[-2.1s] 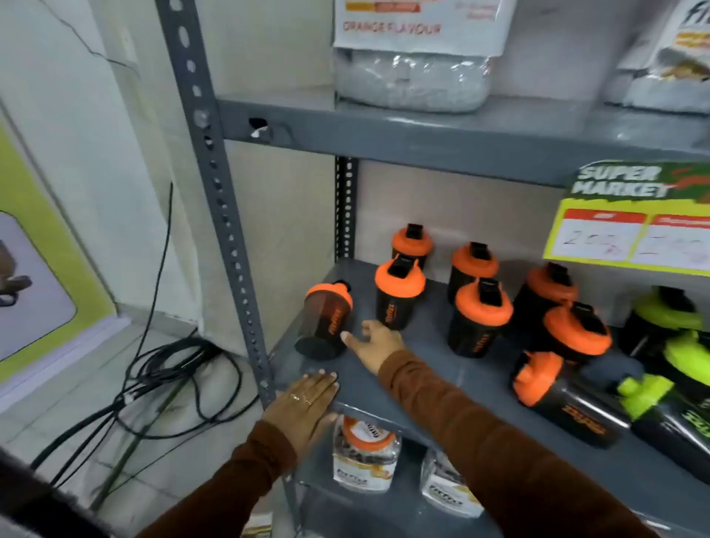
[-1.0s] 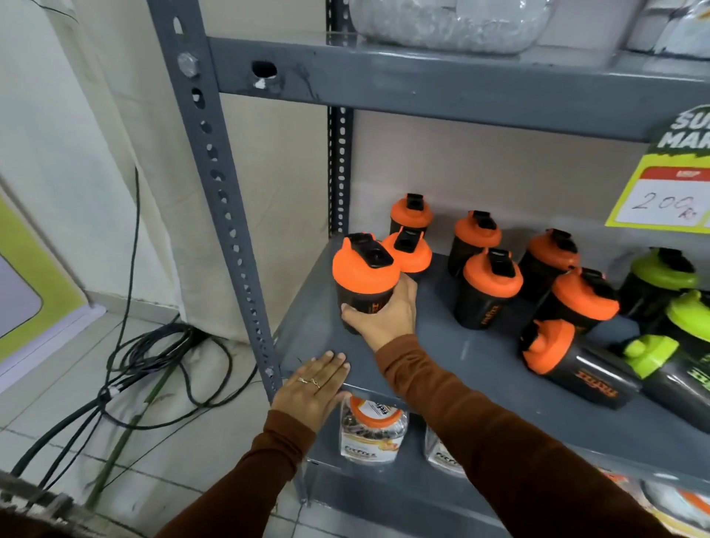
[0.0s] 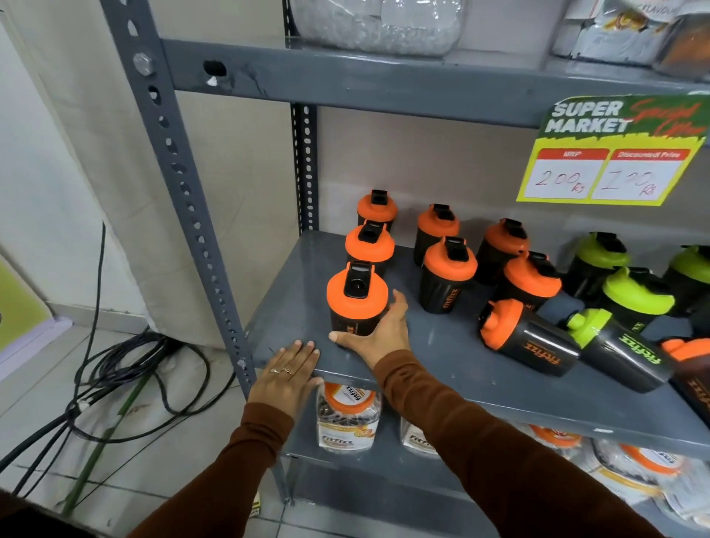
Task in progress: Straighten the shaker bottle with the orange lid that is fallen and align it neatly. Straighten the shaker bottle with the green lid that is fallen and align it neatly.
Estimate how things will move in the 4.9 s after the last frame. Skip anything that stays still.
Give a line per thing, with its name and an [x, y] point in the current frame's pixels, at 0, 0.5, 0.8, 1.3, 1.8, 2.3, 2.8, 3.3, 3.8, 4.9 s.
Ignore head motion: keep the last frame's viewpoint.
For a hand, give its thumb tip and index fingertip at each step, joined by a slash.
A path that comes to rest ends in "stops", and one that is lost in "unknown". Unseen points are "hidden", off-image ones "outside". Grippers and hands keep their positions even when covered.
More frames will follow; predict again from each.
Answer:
orange-lid black shaker bottle: [529, 337] [523, 330] [516, 338] [455, 323] [454, 324] [447, 322] stops
green-lid black shaker bottle: [619, 348] [619, 348] [619, 348] [619, 348] [619, 348] [611, 344] [591, 336] [587, 339] [633, 346] [660, 357]
left hand: [315, 361]/[307, 354] [399, 394]/[380, 369] [400, 384]/[382, 376] [401, 376]/[385, 387] [413, 393]/[384, 381] [547, 411]/[508, 399] [549, 400]/[507, 406] [550, 400]/[507, 404] [552, 401]/[510, 409] [525, 420]/[505, 392]
right hand: [331, 337]/[389, 291] [496, 371]/[529, 318] [509, 384]/[531, 334] [437, 342]/[468, 312] [454, 363]/[477, 320] [659, 381]/[657, 359] [620, 367]/[636, 322] [615, 360]/[628, 327] [610, 376]/[663, 358] outside

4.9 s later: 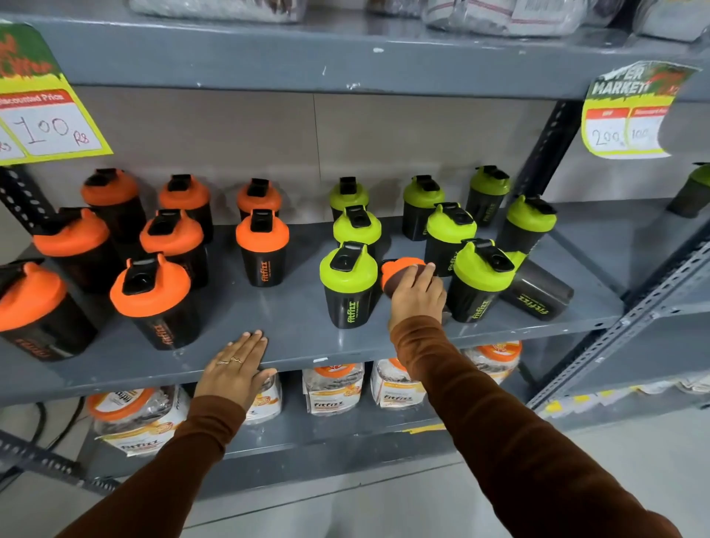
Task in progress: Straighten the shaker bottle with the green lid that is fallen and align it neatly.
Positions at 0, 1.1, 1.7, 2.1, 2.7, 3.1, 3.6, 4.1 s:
orange-lid black shaker bottle: [407, 284] [286, 300] [271, 289] stops
green-lid black shaker bottle: [535, 287] [535, 287] [535, 287] [535, 287] [526, 277] [526, 277] [558, 267] [562, 272]
left hand: [266, 371]/[255, 349] [251, 357]/[247, 362] [246, 354]/[252, 358] [282, 378]/[280, 354] [400, 365]/[394, 336] [404, 350]/[393, 337] [404, 355]/[393, 346] [401, 357]/[390, 342]
right hand: [406, 298]/[420, 267] [273, 346]/[315, 275] [253, 331]/[298, 271] [334, 342]/[342, 338] [504, 312]/[535, 279] [538, 296]/[545, 273] [528, 289]/[572, 275] [527, 299]/[592, 283]

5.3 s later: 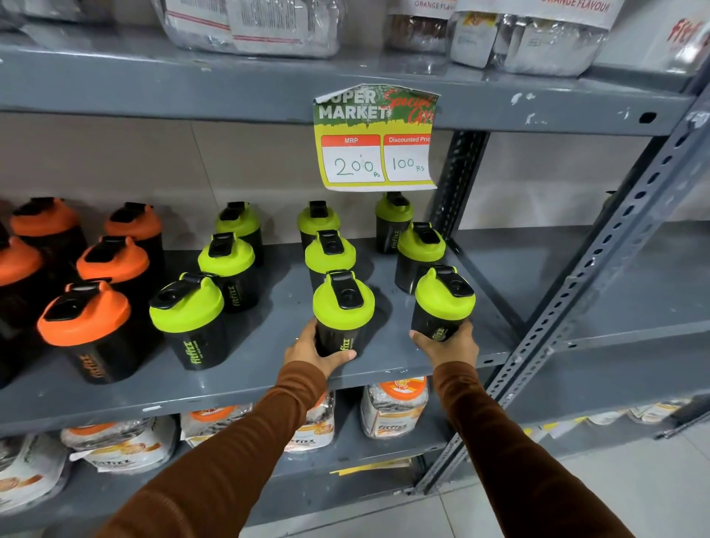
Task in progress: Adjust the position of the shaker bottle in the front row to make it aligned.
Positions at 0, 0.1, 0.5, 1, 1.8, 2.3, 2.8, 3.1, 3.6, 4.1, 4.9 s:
green-lid black shaker bottle: [191, 321] [191, 321] [191, 321] [191, 321] [193, 318] [207, 320] [210, 325] [211, 325] [218, 326] [222, 327] [209, 329]
orange-lid black shaker bottle: [91, 332] [91, 332] [91, 332] [91, 332] [99, 333] [110, 330] [112, 335] stops
left hand: [356, 354]/[328, 326] [358, 355]/[330, 326] [360, 352]/[329, 323] [315, 366]/[297, 332] [133, 373]/[49, 336] [133, 365]/[89, 334] [139, 374]/[101, 345] [141, 377]/[100, 348] [135, 383]/[98, 349] [134, 381]/[102, 349] outside
right hand: [410, 333]/[450, 318] [412, 334]/[450, 319] [417, 337]/[456, 320] [363, 378]/[369, 372] [161, 359]/[237, 310] [183, 358]/[241, 319] [186, 367]/[237, 328] [188, 370]/[237, 328] [193, 372]/[245, 338] [196, 370]/[249, 337] outside

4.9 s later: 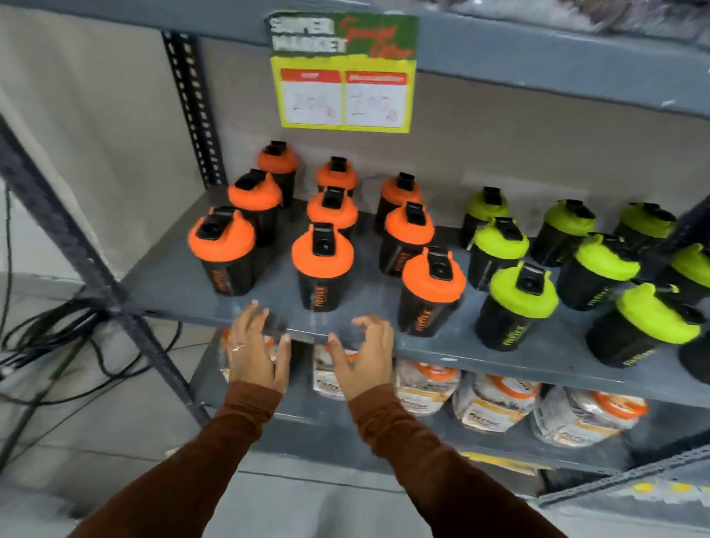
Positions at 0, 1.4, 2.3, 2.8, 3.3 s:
left hand: [285, 334]/[267, 314] [245, 293]/[216, 269] [239, 303]/[214, 278] stops
right hand: [333, 333]/[352, 320] [291, 306]/[337, 285] [290, 309]/[336, 287] [290, 312]/[343, 280] [295, 311]/[344, 282]

